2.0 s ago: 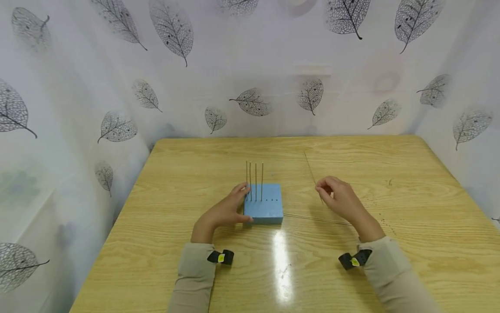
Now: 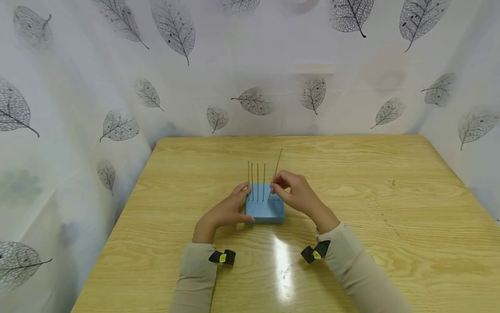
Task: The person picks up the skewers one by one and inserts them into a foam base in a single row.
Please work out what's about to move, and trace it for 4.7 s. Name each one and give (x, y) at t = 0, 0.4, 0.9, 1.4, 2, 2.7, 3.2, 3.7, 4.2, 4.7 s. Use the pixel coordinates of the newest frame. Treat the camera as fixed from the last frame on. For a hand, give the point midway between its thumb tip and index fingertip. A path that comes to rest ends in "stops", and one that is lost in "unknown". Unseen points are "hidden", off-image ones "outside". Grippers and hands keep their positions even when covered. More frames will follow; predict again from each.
thin wooden skewer: (317, 218) (317, 218) (317, 218) (317, 218) (317, 218) (317, 218) (317, 218) (317, 218) (317, 216) (316, 193)
right hand: (271, 187) (270, 188) (268, 195) (268, 195) (295, 192) (324, 203) (337, 211) (334, 218) (335, 217) (332, 204)

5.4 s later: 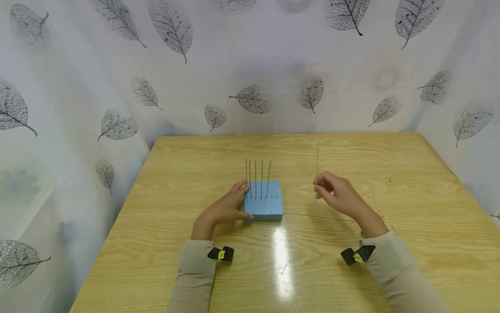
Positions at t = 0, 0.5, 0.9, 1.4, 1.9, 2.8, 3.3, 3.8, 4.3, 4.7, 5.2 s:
thin wooden skewer: (317, 170) (298, 175) (285, 165) (281, 169) (280, 170) (275, 179) stops
right hand: (314, 189) (295, 184) (279, 182) (274, 182) (274, 183) (271, 192) (273, 192) (299, 196) (316, 202) (326, 207) (330, 212)

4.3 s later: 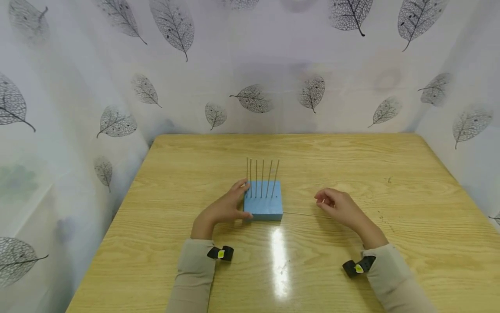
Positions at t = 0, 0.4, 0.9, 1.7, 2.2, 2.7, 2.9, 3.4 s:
thin wooden skewer: (319, 217) (319, 217) (319, 217) (312, 204) (316, 180) (316, 172) (312, 169) (296, 168)
right hand: (317, 202) (326, 207) (330, 212) (326, 212) (323, 198) (315, 188) (309, 186) (291, 180)

